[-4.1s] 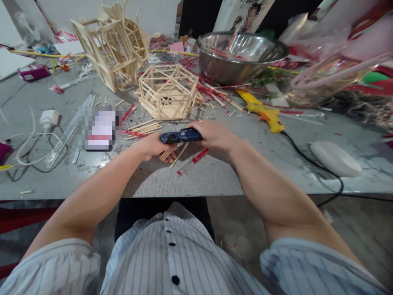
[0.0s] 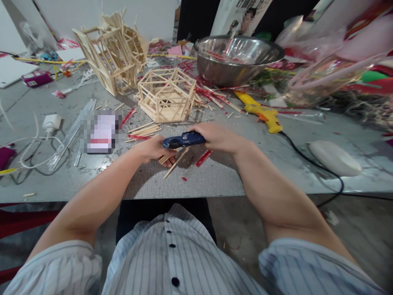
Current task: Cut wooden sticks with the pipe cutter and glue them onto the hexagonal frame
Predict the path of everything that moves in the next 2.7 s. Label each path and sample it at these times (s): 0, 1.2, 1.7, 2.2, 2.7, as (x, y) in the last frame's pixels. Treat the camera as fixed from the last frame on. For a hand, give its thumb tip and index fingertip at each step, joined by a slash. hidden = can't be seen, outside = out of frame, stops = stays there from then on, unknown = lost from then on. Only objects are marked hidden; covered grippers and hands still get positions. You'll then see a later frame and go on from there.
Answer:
dark blue pipe cutter: (184, 140) (207, 112) (206, 113) (205, 113) (198, 111)
bunch of wooden sticks: (170, 158) (171, 125) (167, 125) (169, 126) (166, 122)
left hand: (180, 157)/(174, 156) (174, 136)/(172, 131) (174, 134)/(172, 132) (174, 135)/(171, 136) (169, 132)/(169, 132)
right hand: (203, 142)/(187, 137) (209, 123)/(204, 103) (209, 125)/(203, 104) (207, 124)/(202, 104) (202, 125)/(202, 107)

